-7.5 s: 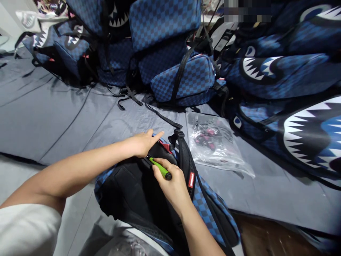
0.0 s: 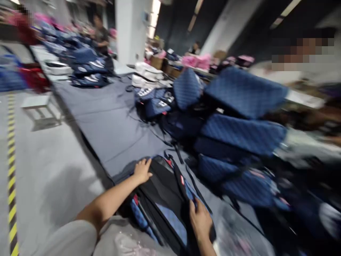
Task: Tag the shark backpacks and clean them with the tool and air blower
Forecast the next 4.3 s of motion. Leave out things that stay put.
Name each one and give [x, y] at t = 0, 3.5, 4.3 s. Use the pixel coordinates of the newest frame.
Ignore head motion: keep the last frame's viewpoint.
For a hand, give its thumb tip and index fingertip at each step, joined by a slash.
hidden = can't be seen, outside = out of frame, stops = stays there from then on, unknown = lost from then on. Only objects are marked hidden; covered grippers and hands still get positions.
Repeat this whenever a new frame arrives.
blue checkered backpack with black back panel: [166, 205] [172, 214] [167, 204]
clear plastic bag of tags: [240, 235] hidden outside
left hand: [151, 175]/[151, 160] [165, 180]/[167, 171] [161, 174]/[162, 167]

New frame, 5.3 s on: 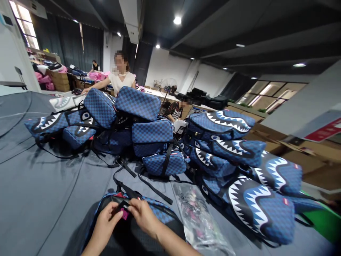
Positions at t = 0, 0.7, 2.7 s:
blue checkered backpack with black back panel: [133, 231] [127, 237] [113, 210]
left hand: [121, 213]/[120, 207] [115, 224]/[122, 217] [105, 225]/[101, 203]
right hand: [130, 206]/[127, 210] [124, 205]/[123, 208] [116, 213]/[111, 216]

